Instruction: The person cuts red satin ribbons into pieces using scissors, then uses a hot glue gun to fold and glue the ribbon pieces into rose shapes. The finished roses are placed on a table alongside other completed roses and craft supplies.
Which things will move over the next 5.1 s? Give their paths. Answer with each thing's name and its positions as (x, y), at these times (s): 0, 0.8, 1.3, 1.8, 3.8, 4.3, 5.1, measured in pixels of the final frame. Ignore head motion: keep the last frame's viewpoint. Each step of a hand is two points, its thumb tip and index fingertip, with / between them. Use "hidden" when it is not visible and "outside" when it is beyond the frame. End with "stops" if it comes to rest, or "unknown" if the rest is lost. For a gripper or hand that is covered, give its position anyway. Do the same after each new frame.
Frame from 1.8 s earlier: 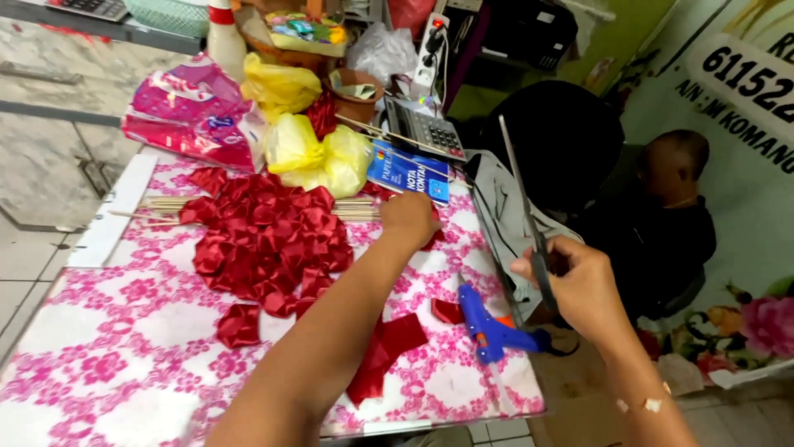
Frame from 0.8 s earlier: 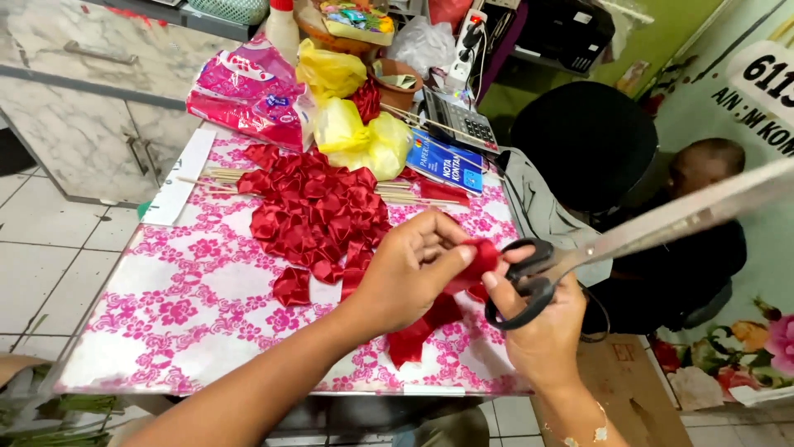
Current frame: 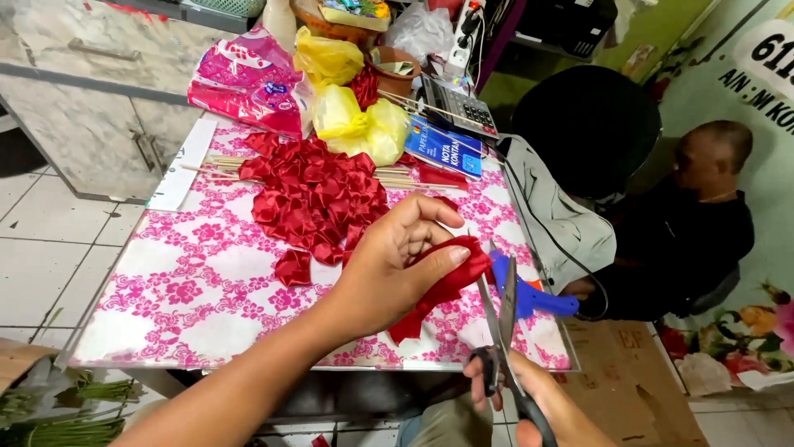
black-handled scissors: (502, 354) (532, 376) (602, 420) (646, 387) (521, 422) (500, 402) (505, 394)
red satin ribbon piece: (457, 267) (495, 293) (481, 287) (471, 294) (446, 294) (453, 336) (461, 354)
left hand: (463, 253)/(459, 227) (521, 289)/(524, 262) (498, 276)/(488, 282) (489, 278)/(480, 292) (474, 290)/(468, 261) (483, 342)/(491, 288) (493, 355)/(507, 325)
right hand: (524, 407)/(462, 371) (533, 444)/(501, 417) (567, 409)/(532, 401) (551, 411)/(553, 358) (478, 423)/(475, 420) (497, 400)/(457, 421) outside

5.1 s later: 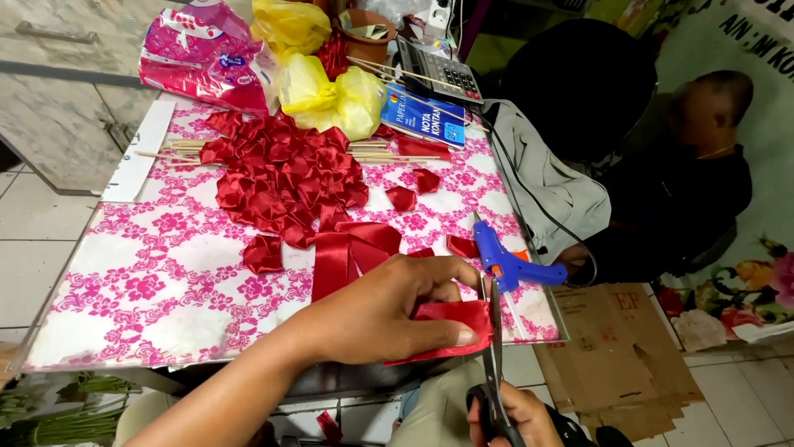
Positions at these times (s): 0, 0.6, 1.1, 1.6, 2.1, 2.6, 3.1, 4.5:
black-handled scissors: (493, 366) (573, 392) (660, 345) (607, 157) (460, 168) (433, 175) (433, 175) (454, 324)
red satin ribbon piece: (444, 329) (384, 272) (384, 272) (384, 272) (384, 272) (384, 272) (384, 272) (328, 256)
red satin ribbon piece: (419, 147) (419, 147) (378, 139) (326, 99) (318, 78) (351, 107) (398, 181) (386, 219)
left hand: (467, 332)/(482, 299) (433, 267)/(435, 266) (391, 143)/(392, 139) (311, 108)/(325, 101) (325, 116)/(337, 100) (346, 137)/(362, 116) (380, 201)/(395, 159) (338, 220)/(333, 169)
right hand: (493, 433)/(471, 419) (548, 392)/(505, 392) (611, 374)/(628, 361) (582, 209)/(637, 192) (468, 198)/(498, 189) (464, 149)/(465, 144) (488, 191)/(487, 185) (529, 368)/(447, 358)

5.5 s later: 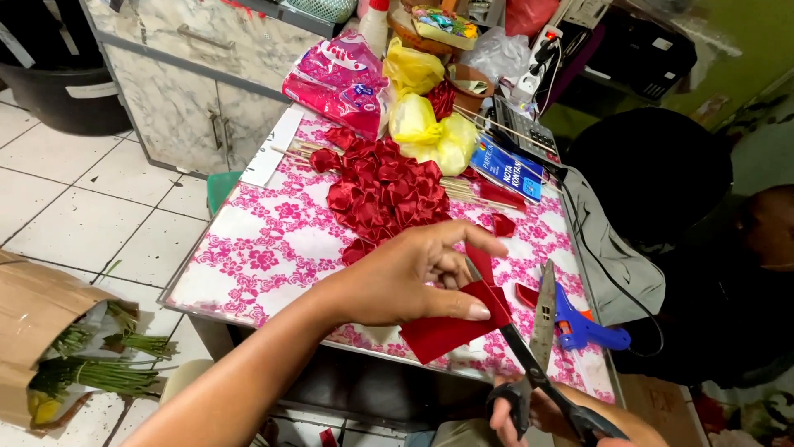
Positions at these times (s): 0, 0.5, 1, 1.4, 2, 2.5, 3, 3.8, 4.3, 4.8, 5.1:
black-handled scissors: (536, 374) (528, 382) (598, 268) (529, 219) (520, 216) stops
blue hot glue gun: (577, 324) (577, 324) (577, 324) (577, 324) (560, 318) (604, 251) (534, 246) (585, 221) (577, 237) (561, 237) (563, 223)
red satin ribbon piece: (454, 323) (467, 335) (453, 295) (453, 279) stops
red satin ribbon piece: (479, 261) (479, 261) (479, 261) (479, 261) (487, 217) (480, 198) (477, 171) (514, 197) (486, 200) (486, 202) (493, 200)
left hand: (483, 315)/(502, 261) (494, 334)/(468, 339) (474, 279)/(469, 279) (462, 254)/(465, 252) (487, 206)/(462, 214) (472, 190)/(477, 187) (494, 235)/(477, 168) (499, 243)/(491, 176) (491, 220)/(489, 214) (494, 225)/(494, 215) (503, 226)/(504, 212)
right hand: (558, 405)/(503, 395) (519, 394)/(494, 397) (580, 303)/(598, 304) (550, 243)/(554, 231) (588, 352)/(571, 302) (579, 292)/(596, 251) (520, 298)/(533, 266) (517, 227)/(539, 227) (511, 239)/(521, 231) (510, 236)/(510, 240) (510, 226)/(512, 239)

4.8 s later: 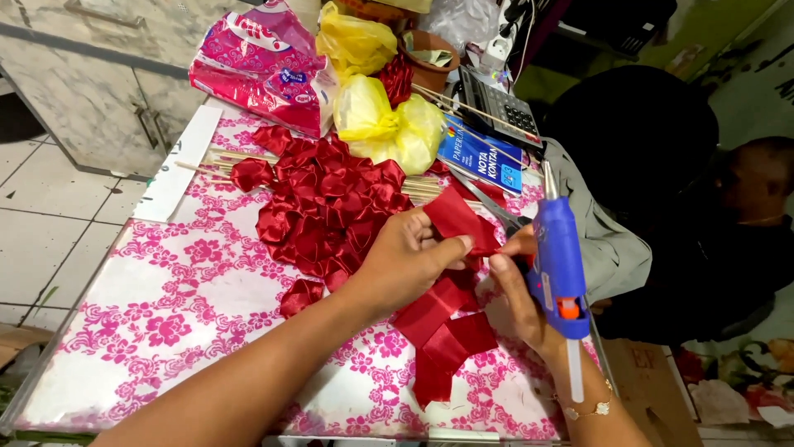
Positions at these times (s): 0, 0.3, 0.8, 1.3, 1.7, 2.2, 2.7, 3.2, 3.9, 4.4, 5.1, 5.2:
blue hot glue gun: (560, 263) (562, 249) (560, 232) (534, 246) (528, 247) (530, 246) (531, 246) (544, 271) (527, 266) (542, 232) (537, 242) (537, 242)
red satin ribbon piece: (462, 223) (470, 223) (459, 211) (429, 173) (433, 174) (437, 182) (441, 181) (437, 178) (459, 220) (483, 231) (463, 218) (463, 218)
left hand: (474, 244)/(473, 228) (484, 247)/(485, 225) (467, 240)/(458, 220) (438, 209)/(436, 183) (440, 211)/(444, 184) (436, 208)/(446, 186) (430, 207)/(443, 191) (449, 220)/(452, 197) (470, 253)/(477, 228) (473, 262)/(489, 226) (490, 244)/(488, 232) (493, 243)/(490, 232)
right hand: (494, 253)/(494, 257) (494, 244)/(497, 258) (508, 240)/(503, 235) (504, 263)/(491, 281) (494, 263)/(501, 310) (495, 257)/(506, 312) (490, 257)/(505, 310) (491, 257)/(504, 247) (477, 252)/(485, 251) (481, 250)/(500, 239) (478, 250)/(482, 247) (477, 251)/(481, 247)

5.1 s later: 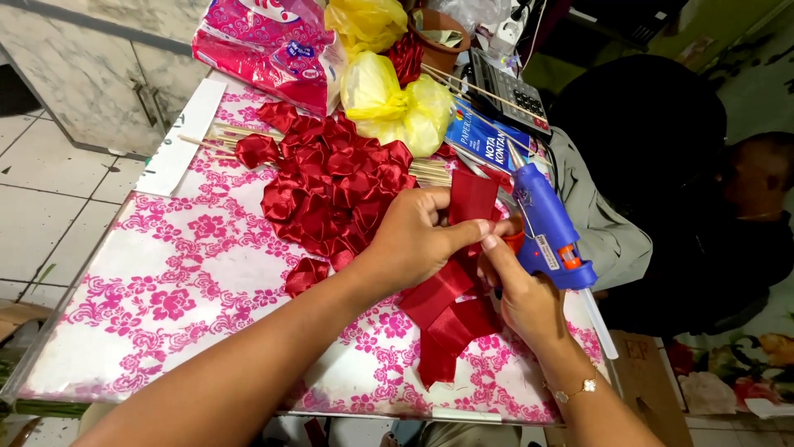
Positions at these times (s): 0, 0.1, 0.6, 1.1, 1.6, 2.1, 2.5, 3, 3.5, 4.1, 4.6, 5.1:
blue hot glue gun: (547, 228) (547, 229) (548, 225) (559, 216) (551, 213) (559, 217) (527, 235) (518, 236) (519, 234) (550, 215) (552, 215) (534, 227)
red satin ribbon piece: (473, 202) (472, 202) (467, 196) (480, 229) (478, 236) (477, 240) (438, 177) (439, 179) (442, 177) (472, 232) (474, 250) (465, 245)
left hand: (500, 229)/(498, 217) (503, 228)/(500, 217) (465, 193)/(462, 175) (484, 241)/(505, 195) (475, 229)/(483, 181) (479, 228)/(484, 215) (436, 163)/(440, 163) (440, 165)/(446, 165) (438, 164)/(446, 163) (474, 218)/(481, 210) (472, 238)/(485, 232) (460, 229)/(474, 222)
right hand: (486, 236)/(490, 233) (484, 237)/(489, 232) (493, 233)/(492, 226) (498, 225)/(502, 221) (499, 227)/(497, 217) (499, 226)/(503, 222) (482, 245)/(481, 285) (474, 247)/(481, 292) (476, 244)/(474, 267) (504, 226)/(493, 205) (496, 225)/(492, 214) (479, 237)/(471, 229)

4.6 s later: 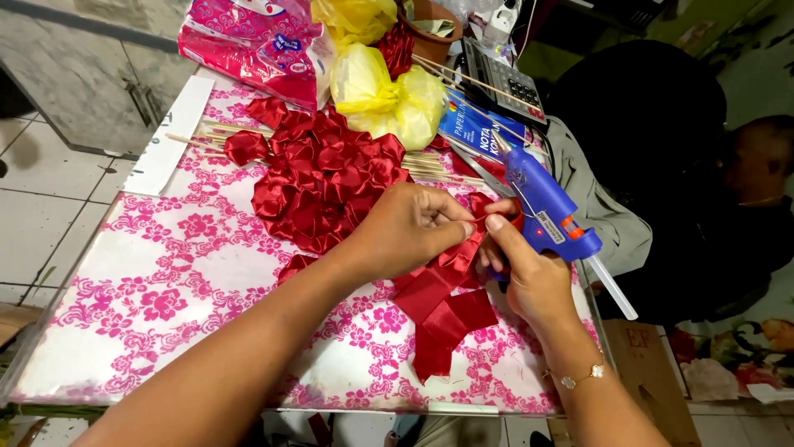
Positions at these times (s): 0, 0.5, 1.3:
blue hot glue gun: (546, 206) (528, 219) (538, 211)
red satin ribbon piece: (468, 243) (459, 239) (466, 227)
right hand: (490, 218)/(485, 207) (472, 230)/(465, 223) (486, 225)/(481, 226)

